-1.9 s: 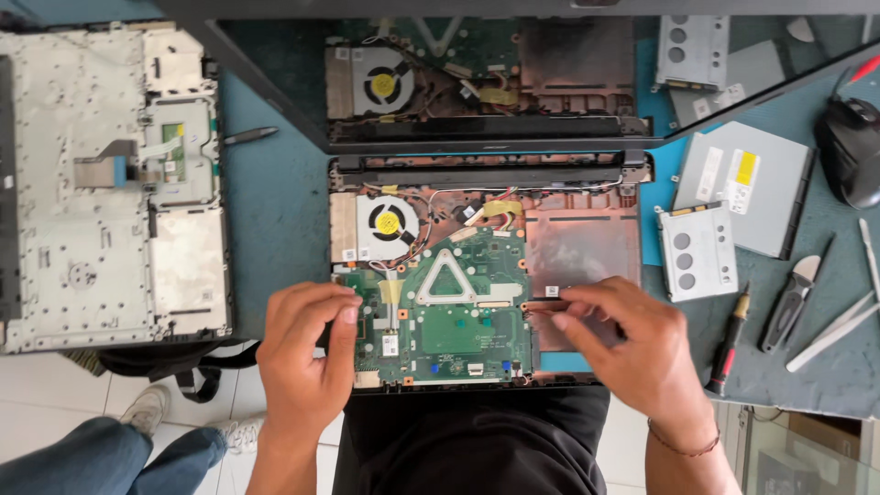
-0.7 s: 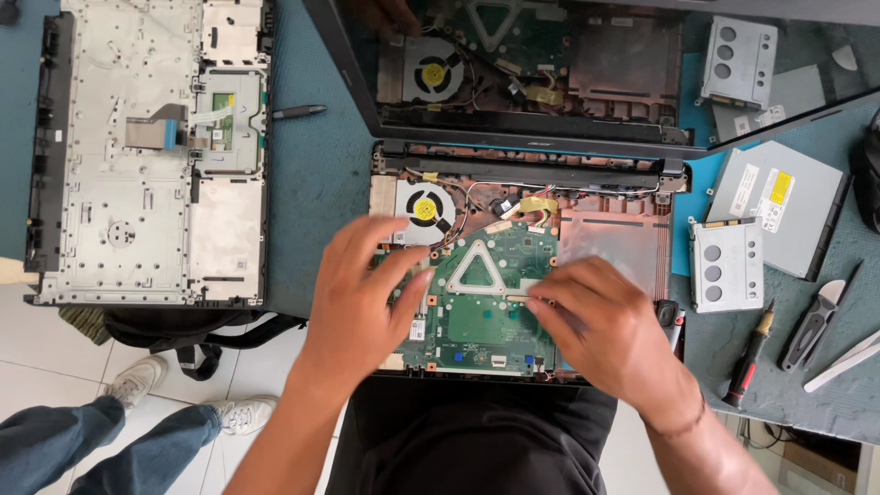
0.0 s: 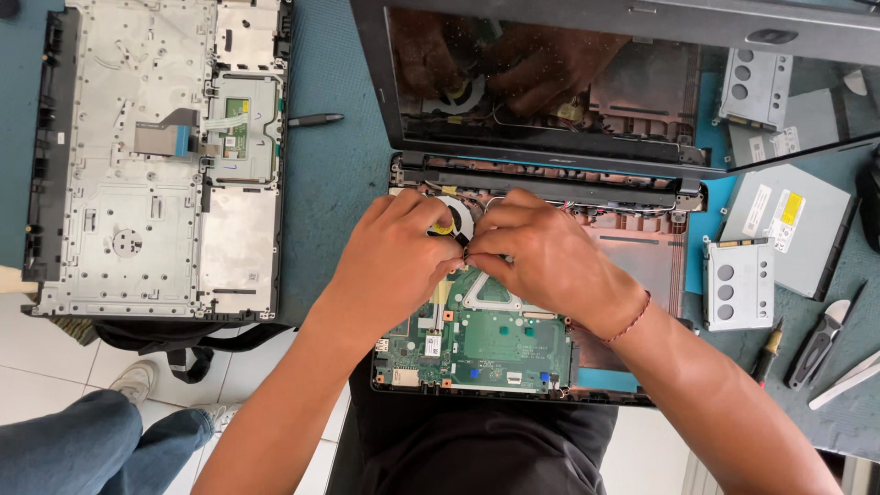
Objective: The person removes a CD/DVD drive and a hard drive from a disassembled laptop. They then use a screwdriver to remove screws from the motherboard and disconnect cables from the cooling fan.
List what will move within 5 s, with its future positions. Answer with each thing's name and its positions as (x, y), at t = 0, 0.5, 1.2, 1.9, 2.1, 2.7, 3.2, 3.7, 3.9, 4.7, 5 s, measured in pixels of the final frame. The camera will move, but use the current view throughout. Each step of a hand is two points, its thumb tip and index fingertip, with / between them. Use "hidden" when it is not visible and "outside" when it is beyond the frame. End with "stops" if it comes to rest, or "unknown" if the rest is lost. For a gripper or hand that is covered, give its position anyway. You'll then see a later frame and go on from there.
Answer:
left hand: (451, 260)/(446, 258) (452, 257)/(447, 255) (452, 256)/(453, 262) (450, 258)/(455, 255) (449, 264)/(460, 262) (457, 264)/(458, 269) (464, 249)/(458, 252) (414, 295)/(419, 287) (409, 331)/(413, 324) (450, 368)/(422, 344) (452, 361)/(425, 344)
right hand: (468, 256)/(481, 261) (466, 256)/(482, 265) (475, 252)/(486, 266) (478, 248)/(484, 258) (494, 258)/(490, 262) (562, 307)/(560, 294) (564, 345)/(558, 323) (522, 370)/(512, 353) (503, 361)/(497, 353) (445, 310)/(438, 308) (437, 324)/(432, 331)

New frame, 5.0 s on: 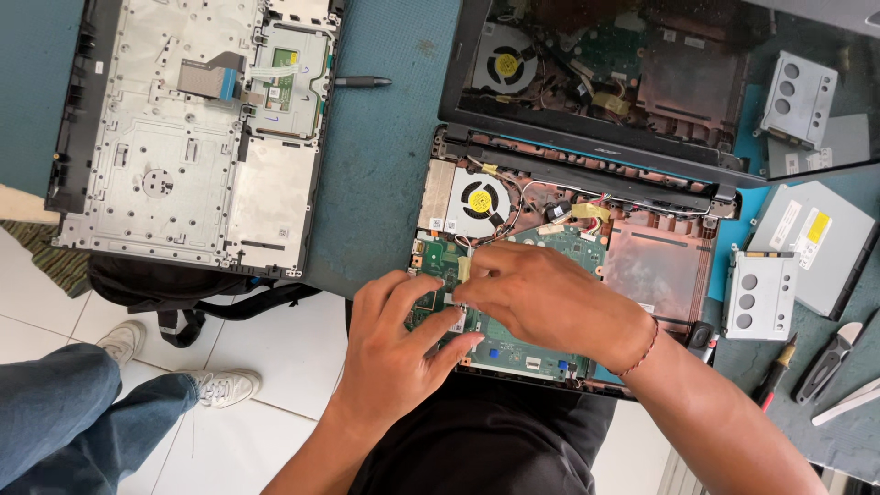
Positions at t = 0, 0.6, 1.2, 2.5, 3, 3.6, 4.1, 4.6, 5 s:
left hand: (482, 336)/(457, 316) (482, 340)/(449, 325) (482, 347)/(455, 324) (482, 353)/(453, 322) (484, 360)/(456, 322) (441, 325)/(442, 313) (444, 326)/(445, 315) (435, 327)/(438, 318) (433, 324)/(435, 316)
right hand: (469, 299)/(462, 306) (486, 295)/(477, 303) (479, 295)/(475, 300) (482, 286)/(482, 302) (459, 293)/(472, 299) (487, 283)/(477, 284) (497, 283)/(459, 310) (479, 288)/(475, 300) (463, 297)/(466, 293)

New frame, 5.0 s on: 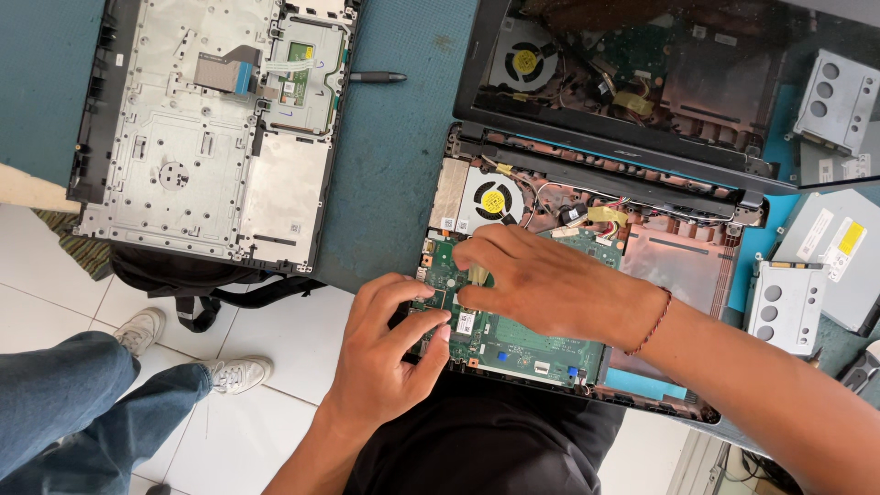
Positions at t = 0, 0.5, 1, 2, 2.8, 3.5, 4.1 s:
thin white antenna wire: hidden (479, 283) (479, 281) (476, 280) (477, 278) (477, 281) (468, 264)
left hand: (442, 325)/(444, 317) (477, 321)/(466, 302) (491, 308)/(469, 309) (474, 293)/(469, 309) (473, 301)/(463, 312) (467, 302)/(459, 317) (447, 290)/(437, 302)
right hand: (473, 299)/(476, 294) (491, 268)/(492, 263) (486, 263)/(477, 262) (515, 281)/(489, 268) (489, 261)/(488, 261) (496, 269)/(495, 266) (501, 256)/(499, 255)

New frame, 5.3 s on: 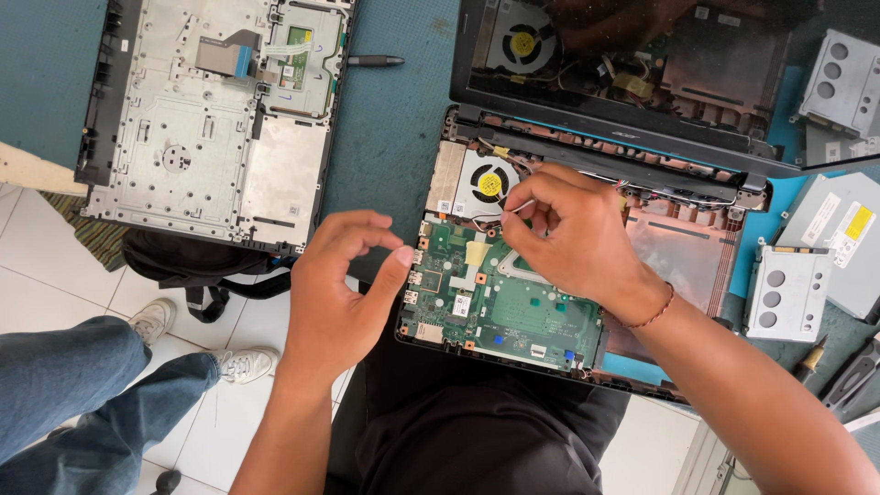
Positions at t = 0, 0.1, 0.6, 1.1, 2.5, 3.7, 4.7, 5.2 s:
thin white antenna wire: (503, 214) (508, 219) (522, 213) (494, 222) (504, 262) stops
left hand: (404, 252)/(405, 248) (404, 258)/(401, 256) (424, 258)/(428, 243) (472, 229)/(481, 215) (482, 268)/(503, 262) (586, 383)/(594, 369) (583, 379)/(584, 365) (589, 381)/(587, 379)
right hand: (517, 212)/(512, 219) (510, 216)/(513, 218) (526, 209)/(530, 209) (521, 226)/(513, 203) (700, 370)/(705, 357) (610, 373)/(602, 371) stops

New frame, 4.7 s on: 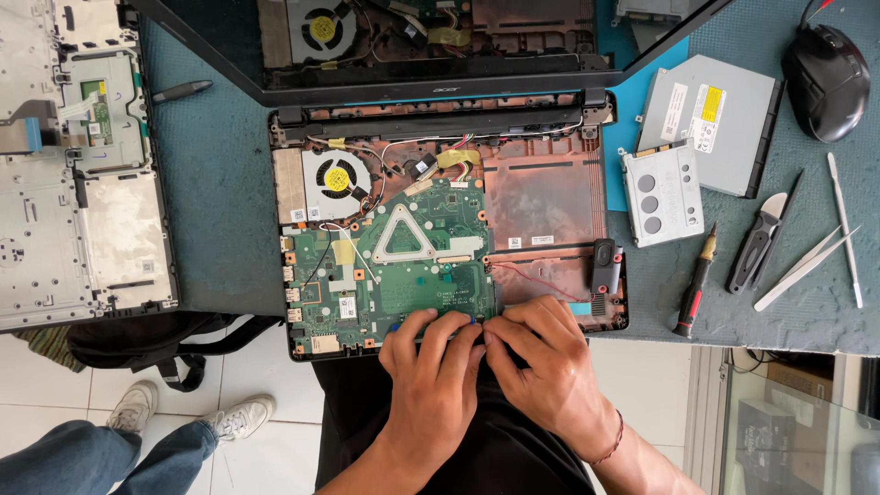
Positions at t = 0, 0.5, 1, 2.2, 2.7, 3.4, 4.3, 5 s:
red and black handled precision tool: (697, 283) (697, 283) (697, 283) (697, 283) (697, 283) (636, 337) (515, 334) (499, 345)
left hand: (477, 342)/(475, 328) (477, 343)/(476, 342) (480, 346)/(472, 333) (507, 358)/(496, 348) (659, 412)/(636, 393) (576, 322)/(588, 268) (478, 355)/(473, 322) (463, 341)/(470, 329)
right hand: (493, 325)/(485, 326) (492, 329)/(487, 331) (482, 343)/(485, 336) (569, 332)/(572, 325) (693, 303)/(727, 303) (643, 347)/(650, 341) (491, 340)/(500, 313) (480, 350)/(490, 327)

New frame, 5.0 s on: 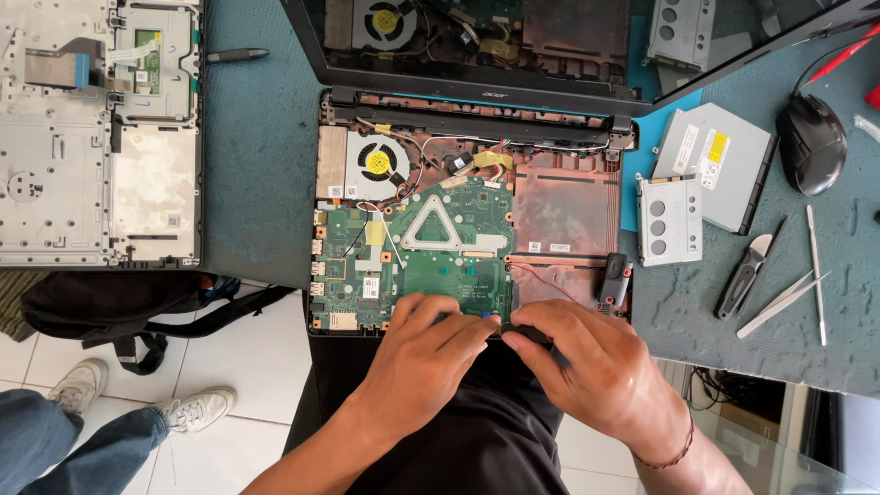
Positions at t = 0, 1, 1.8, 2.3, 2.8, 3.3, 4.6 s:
red and black handled precision tool: (531, 334) (517, 339) (508, 334) (504, 329) (493, 326) (496, 326) hidden
left hand: (484, 332)/(495, 321) (485, 333)/(489, 321) (470, 338)/(467, 343) (474, 334)/(468, 343) (471, 328)/(470, 341) (474, 330)/(467, 339) (472, 324)/(466, 333)
right hand: (510, 338)/(524, 316) (490, 345)/(541, 350) (495, 348)/(499, 320) (488, 338)/(526, 333) (503, 349)/(490, 346) (508, 332)/(501, 321) (487, 334)/(519, 328)

